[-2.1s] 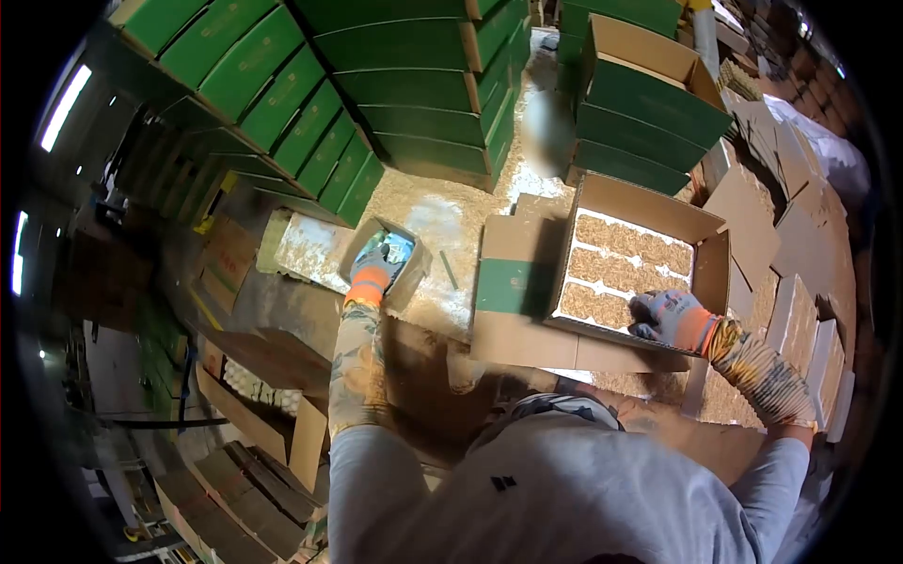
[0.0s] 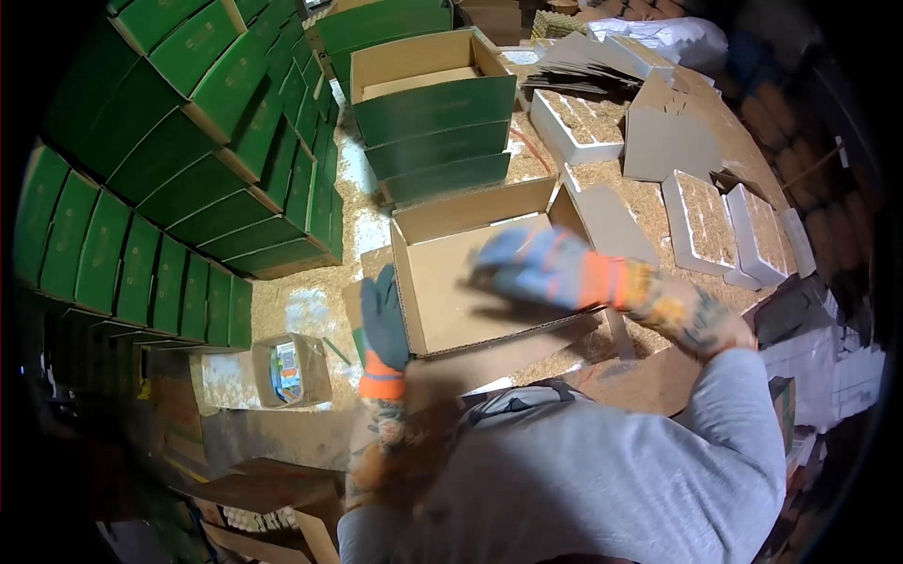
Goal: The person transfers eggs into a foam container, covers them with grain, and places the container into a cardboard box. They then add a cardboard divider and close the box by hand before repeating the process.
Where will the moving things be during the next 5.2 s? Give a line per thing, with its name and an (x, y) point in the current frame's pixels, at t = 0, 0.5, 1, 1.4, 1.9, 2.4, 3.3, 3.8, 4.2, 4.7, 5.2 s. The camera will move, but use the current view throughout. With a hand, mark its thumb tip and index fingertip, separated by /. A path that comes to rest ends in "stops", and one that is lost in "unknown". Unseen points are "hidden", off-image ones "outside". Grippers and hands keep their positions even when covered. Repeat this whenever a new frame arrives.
green cardboard box: (487, 271) (505, 261) (611, 43) (414, 52) (425, 48) stops
green cardboard box: (360, 317) (360, 317) (360, 317) (502, 205) (465, 313) (466, 285) (471, 265) (461, 289) (461, 303) (465, 294) (469, 291)
white foam tray of grain: (701, 221) (701, 221) (701, 221) (701, 221) (701, 221) (701, 221) (701, 221) (701, 221) (701, 221) (702, 220) (633, 238)
cardboard divider sheet: (473, 282) (500, 270) hidden hidden hidden hidden hidden hidden hidden hidden hidden
left hand: (381, 288)/(404, 269) (448, 289)/(434, 264) (381, 112)/(353, 94) (368, 135)/(360, 132) (483, 405)/(487, 360) (367, 279)/(374, 268) (458, 309)/(379, 236) (374, 319)/(371, 289) (384, 292)/(385, 264) (407, 284)/(376, 233) unknown
right hand: (524, 274)/(502, 257) (557, 265)/(552, 236) (650, 111)/(652, 99) (481, 61)/(481, 53) (524, 381)/(505, 331) (506, 286)/(492, 227) (547, 249)/(535, 214) (564, 279)/(569, 219) (578, 330)/(571, 264) (670, 214)/(676, 202) (619, 280)/(616, 246)

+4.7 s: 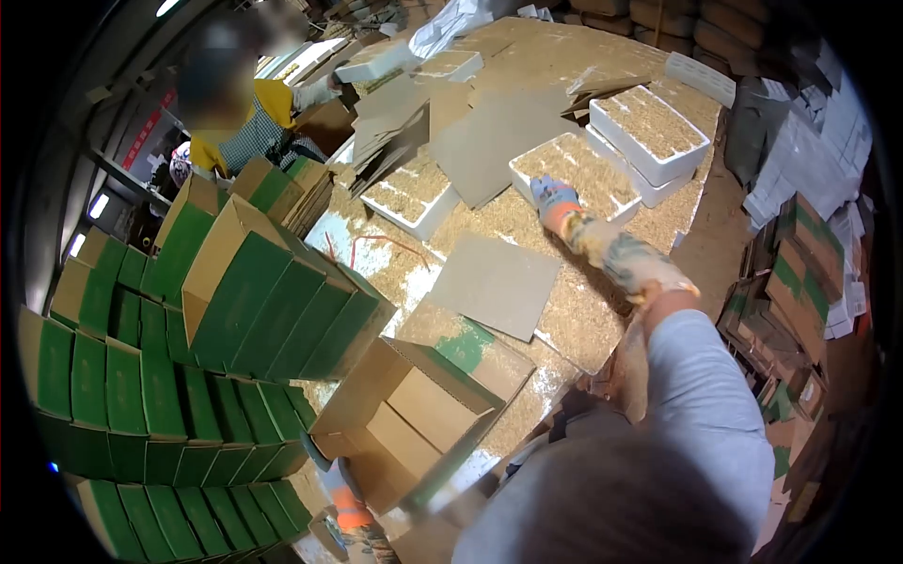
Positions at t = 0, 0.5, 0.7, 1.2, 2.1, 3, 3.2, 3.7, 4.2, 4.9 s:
green cardboard box: (405, 423) (405, 420) (405, 419) (405, 409) (428, 448) (393, 425) (398, 412) stops
white foam tray of grain: (574, 180) (494, 288) (504, 276) (509, 256) (288, 443) (386, 435) (394, 424) (405, 416) stops
cardboard divider sheet: (494, 285) (494, 285) (494, 285) (494, 285) hidden hidden hidden (469, 282) (492, 274) (399, 313)
small colorful leaflet: hidden hidden hidden hidden (332, 535) (332, 535) (332, 535) (331, 521) (324, 529) (352, 445)
right hand: (538, 205)/(536, 188) (512, 333)/(482, 310) (529, 317)/(497, 294) (516, 297)/(482, 275) (400, 482)/(325, 489) (435, 450)/(403, 455) (435, 444)/(420, 438) (503, 318)/(475, 263) (527, 341)/(494, 299) (429, 319)/(399, 317)

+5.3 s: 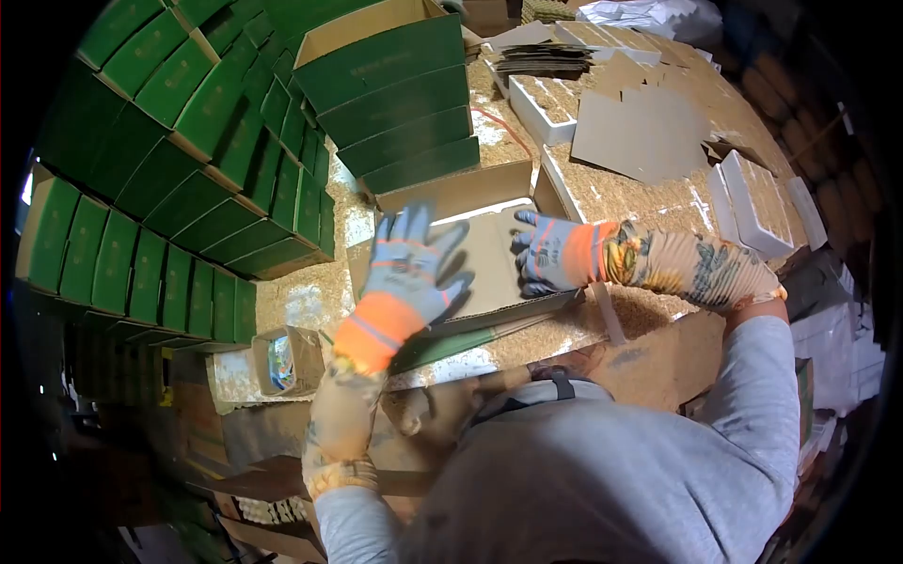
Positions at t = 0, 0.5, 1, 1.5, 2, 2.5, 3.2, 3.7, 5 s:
green cardboard box: (473, 247) (476, 253) (587, 76) (349, 29) (363, 15) stops
green cardboard box: (451, 343) (451, 343) (451, 343) (451, 343) (461, 268) (453, 287) (436, 304) (446, 317) (453, 215)
left hand: (441, 251)/(435, 216) (433, 281)/(424, 266) (386, 130)/(363, 103) (306, 105)/(302, 101) (449, 382)/(450, 342) (385, 321)/(361, 301) (363, 381)/(334, 379) (516, 418)/(496, 396) (335, 234)/(320, 185)
right hand: (540, 275)/(530, 272) (534, 264)/(532, 231) (647, 125)/(629, 117) (443, 25)/(433, 25) (505, 348)/(486, 307) (510, 316)/(510, 273) (489, 272)/(530, 230) (457, 289)/(459, 247) (535, 262)/(529, 232)

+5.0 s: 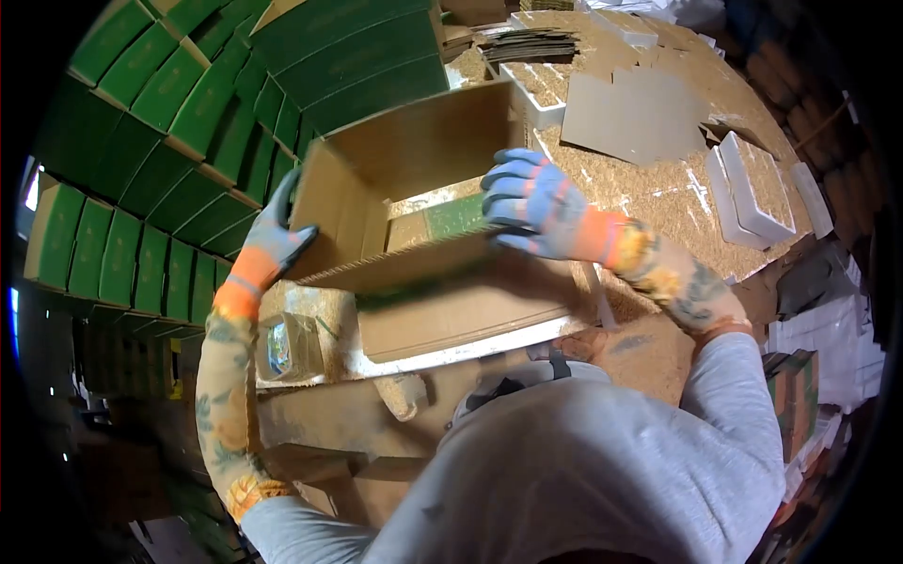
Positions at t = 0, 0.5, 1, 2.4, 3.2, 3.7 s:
green cardboard box: (409, 197) (433, 249) (425, 255) (462, 270) (463, 247) (463, 247)
white foam tray of grain: (660, 228) (660, 228) (660, 228) (476, 150) (438, 250) (448, 236)
left hand: (315, 222)/(302, 177) (389, 271)/(336, 218) (349, 275)/(345, 267) (378, 228)/(369, 213) (322, 258)/(323, 249) (285, 343)/(279, 338)
right hand: (503, 242)/(495, 212) (463, 211)/(438, 179) (504, 224)/(514, 168) (576, 208)/(572, 165) (497, 214)/(498, 186) (510, 175)/(506, 151)

